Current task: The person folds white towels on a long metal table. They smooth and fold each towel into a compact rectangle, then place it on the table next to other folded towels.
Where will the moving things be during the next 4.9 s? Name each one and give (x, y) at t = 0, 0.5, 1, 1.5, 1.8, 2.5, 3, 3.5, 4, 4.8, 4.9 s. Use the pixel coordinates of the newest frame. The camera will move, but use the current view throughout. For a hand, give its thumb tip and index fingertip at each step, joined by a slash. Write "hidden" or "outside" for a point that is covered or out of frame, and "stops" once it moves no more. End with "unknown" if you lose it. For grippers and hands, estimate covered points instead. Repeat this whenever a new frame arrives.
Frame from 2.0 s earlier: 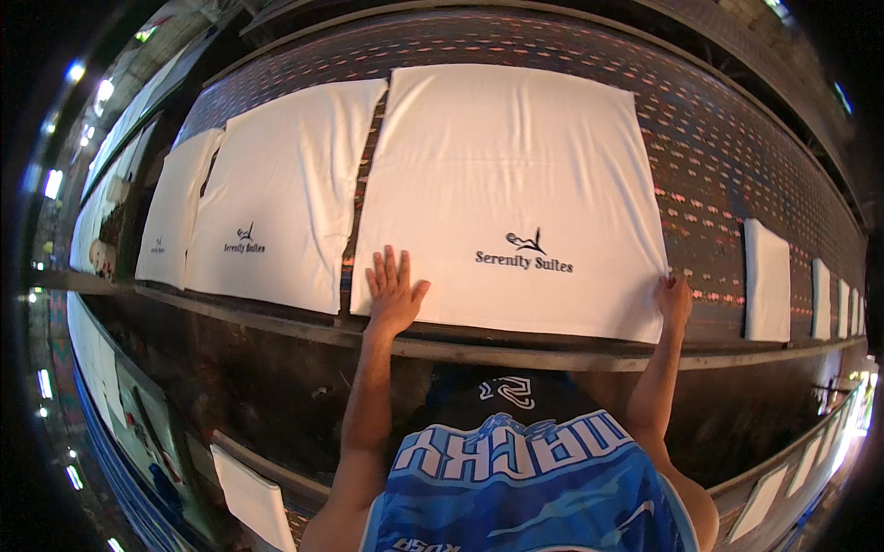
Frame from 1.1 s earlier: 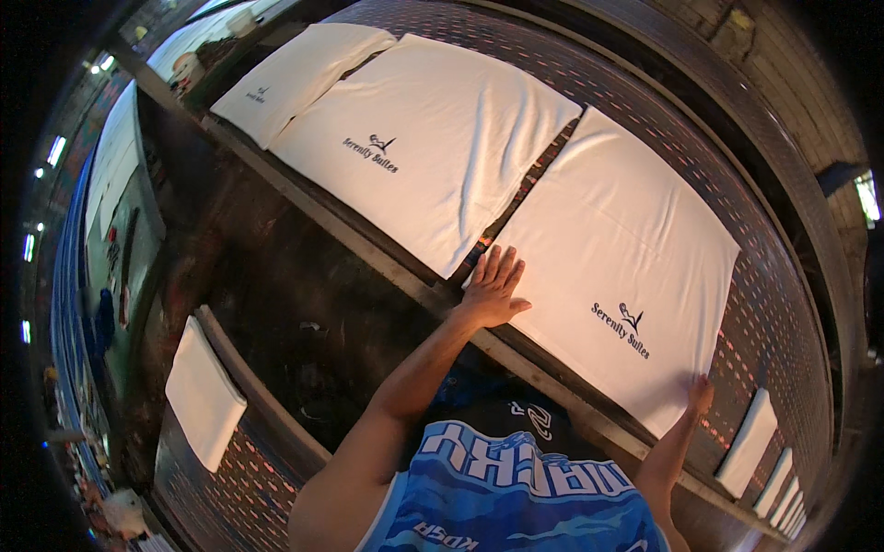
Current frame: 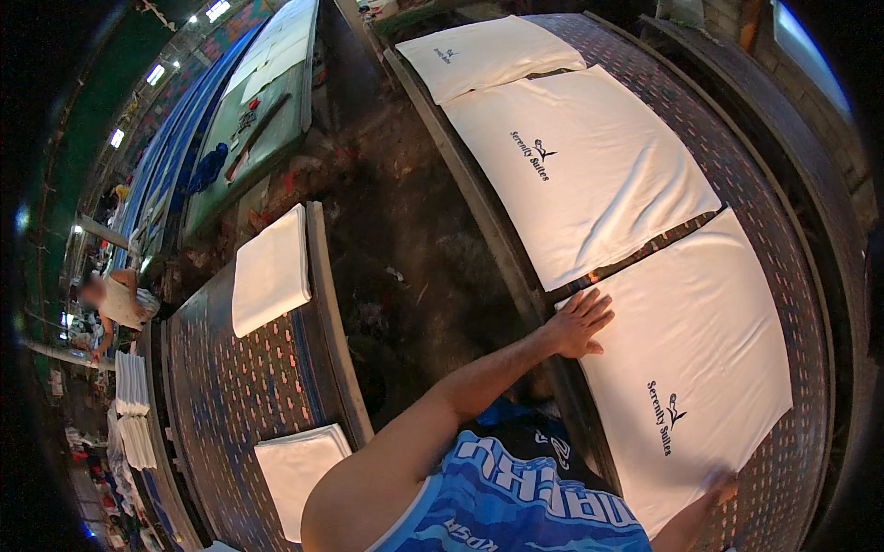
white Serenity Suites towel: (684, 362) (657, 351) (657, 351) (657, 351) (657, 351) (657, 351) (657, 351) (657, 351) (731, 374) (774, 401) (732, 403)
left hand: (601, 353)/(613, 311) (596, 360)/(607, 324) (498, 371)/(499, 354) (488, 379)/(488, 366) (510, 399)/(510, 383) (540, 381)/(550, 373) (626, 350)/(630, 350) (669, 255)/(668, 247) (689, 213)/(674, 200) (688, 203)/(695, 184) (640, 235)/(652, 210)
right hand: (733, 460)/(741, 465) (685, 379)/(712, 365) (581, 308)/(595, 279) (574, 292)/(587, 267) (564, 294)/(581, 269) (627, 357)/(653, 341) (678, 469)/(686, 469) (738, 462)/(743, 465) (764, 419)/(758, 429) (769, 495)/(779, 489) (728, 523)/(742, 515)

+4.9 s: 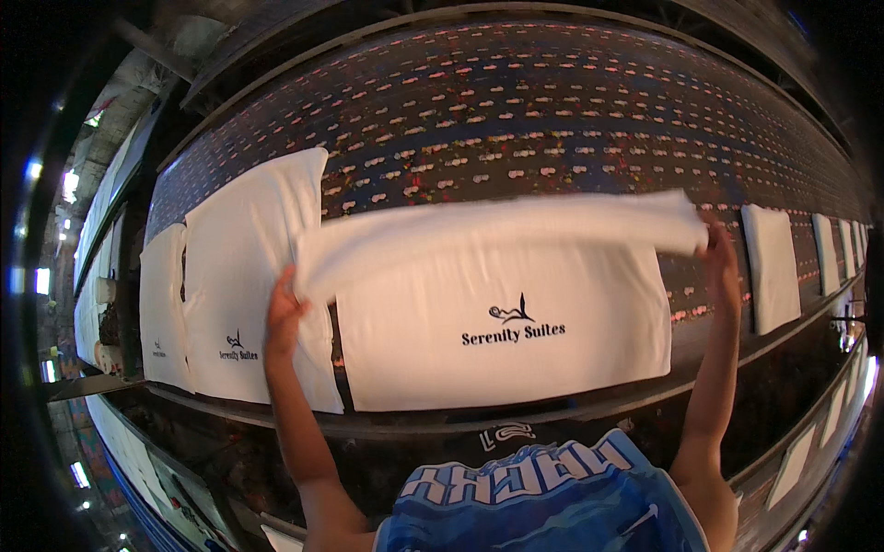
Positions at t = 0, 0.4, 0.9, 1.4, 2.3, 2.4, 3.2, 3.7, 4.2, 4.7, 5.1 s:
white Serenity Suites towel: (497, 283) (495, 334) (454, 493) (484, 368) (509, 320) (509, 311) (504, 309) (506, 310) (513, 324) (508, 301) (531, 313)
left hand: (306, 299)/(290, 267) (356, 304)/(332, 279) (248, 266)/(243, 249) (350, 387)/(350, 380) (382, 386)/(371, 373) (376, 379)/(362, 367) (369, 381)/(354, 378) (354, 374)/(358, 378) (346, 371)/(349, 373) (343, 375)/(344, 369) (338, 364)/(341, 342)
right hand: (701, 246)/(701, 215) (654, 275)/(662, 256) (744, 218)/(741, 200) (686, 338)/(682, 326) (568, 364)/(566, 357) (534, 362)/(532, 356) (615, 362)/(616, 357) (681, 383)/(687, 373) (655, 318)/(656, 314) (707, 376)/(711, 372) (710, 378)/(713, 372)

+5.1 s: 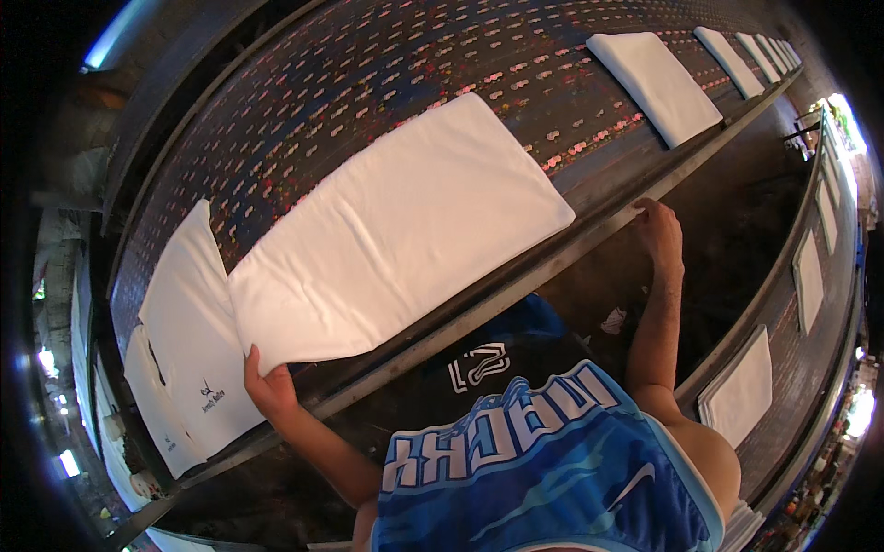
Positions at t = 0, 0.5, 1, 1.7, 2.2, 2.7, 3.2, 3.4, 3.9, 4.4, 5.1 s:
white Serenity Suites towel: (396, 232) (449, 184) (453, 182) (432, 198) (418, 200) stops
left hand: (249, 348)/(252, 332) (526, 191)/(496, 170) (553, 229)/(523, 201) (439, 263)/(387, 249) (394, 409)/(355, 402) (357, 497)/(345, 494) (325, 490)/(317, 484) (283, 478)/(274, 472) (229, 446)/(223, 437) (202, 409)/(191, 400) (213, 407)/(200, 398)
right hand: (637, 211)/(639, 205) (593, 195)/(594, 189) (540, 159)/(535, 135) (453, 222)/(441, 179) (382, 318)/(353, 285) (283, 416)/(258, 402) (276, 364)/(261, 353) (248, 371)/(234, 365) (248, 392)/(230, 368) (250, 368)/(241, 344) (246, 324)/(245, 309)

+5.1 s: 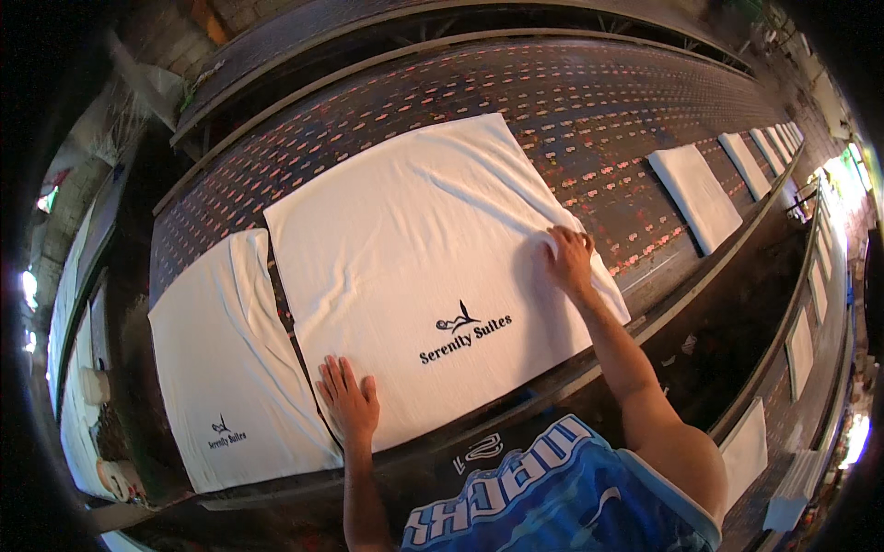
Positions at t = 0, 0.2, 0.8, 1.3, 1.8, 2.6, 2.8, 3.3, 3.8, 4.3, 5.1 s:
white Serenity Suites towel: (435, 276) (433, 268) (432, 273) (430, 276) (426, 277) (431, 281) (430, 279) (454, 331) (447, 318) (464, 319) (462, 322)
left hand: (368, 378)/(339, 359) (368, 381)/(342, 360) (367, 385)/(341, 365) (373, 385)/(345, 366) (352, 360)/(331, 349) (261, 247)/(263, 248) (249, 249)/(253, 246) (288, 340)/(290, 333) (259, 277)/(257, 271) (290, 412)/(292, 412) (356, 442)/(333, 428)
right hand: (544, 246)/(551, 229) (549, 193)/(557, 186) (526, 166)/(542, 165) (524, 164)/(540, 162) (536, 155)/(554, 159) (528, 132)/(523, 122) (533, 129)/(528, 117) (587, 218)/(581, 217) (577, 174)/(575, 162) (632, 254)/(628, 251) (622, 299)/(632, 283)

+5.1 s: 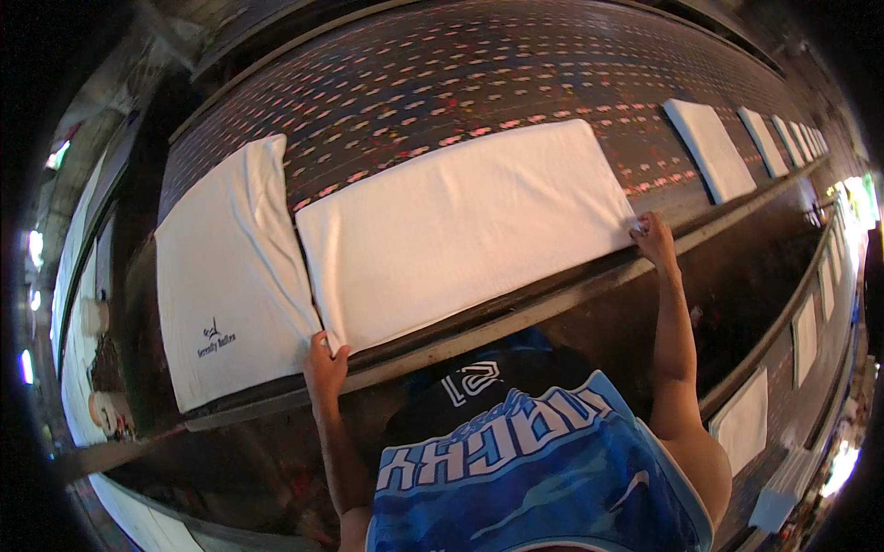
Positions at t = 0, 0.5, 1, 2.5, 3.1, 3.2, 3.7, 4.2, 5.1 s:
white Serenity Suites towel: (467, 228) (459, 229) (459, 232) (474, 216) (517, 198) (525, 195) (528, 199) (517, 211) (512, 209)
left hand: (344, 350)/(322, 335) (348, 235)/(330, 216) (332, 266)/(312, 252) (335, 277)/(320, 274) (614, 229)/(605, 206) (621, 231)/(616, 204) (615, 239)/(607, 212) (506, 232)/(474, 205) (460, 150)/(445, 137)
right hand: (630, 230)/(640, 215) (576, 205)/(579, 179) (537, 213)/(545, 183) (516, 258)/(524, 216) (637, 214)/(622, 209) (640, 213)/(622, 209) (598, 182)/(588, 172) (578, 166)/(567, 146) (610, 233)/(605, 190)

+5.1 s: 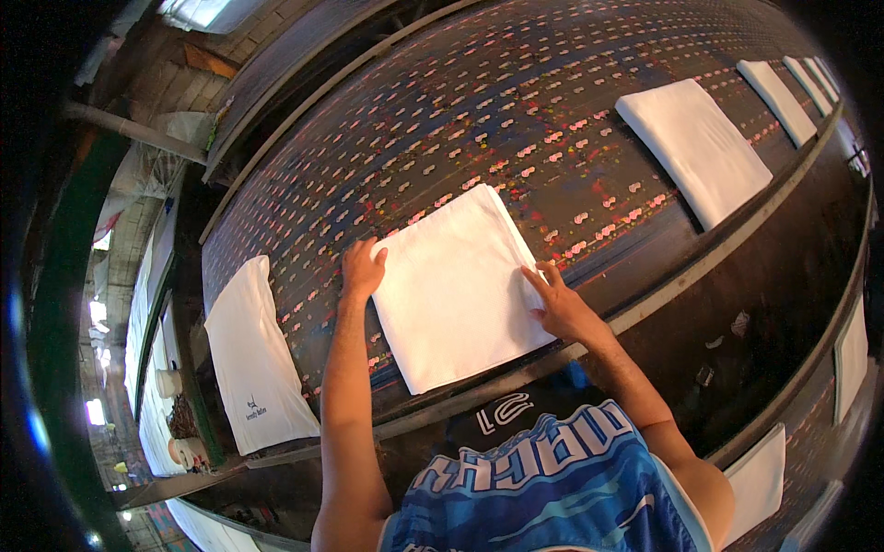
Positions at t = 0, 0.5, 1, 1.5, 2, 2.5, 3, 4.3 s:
white Serenity Suites towel: (456, 287) (456, 288) (441, 291) (435, 299) (433, 295) (441, 293) (418, 310) (418, 310)
left hand: (387, 250)/(375, 238) (377, 254)/(378, 251) (374, 245)/(378, 245) (420, 295)/(406, 266) (457, 375)/(450, 337) (465, 383)/(453, 341) (382, 428)/(378, 401) (322, 439)/(320, 425)
right hand: (537, 314)/(526, 268) (548, 322)/(536, 285) (551, 314)/(543, 280) (553, 309)/(549, 276) (509, 265)/(503, 230) (483, 227)/(487, 198) (504, 241)/(527, 213) (288, 344)/(284, 326)

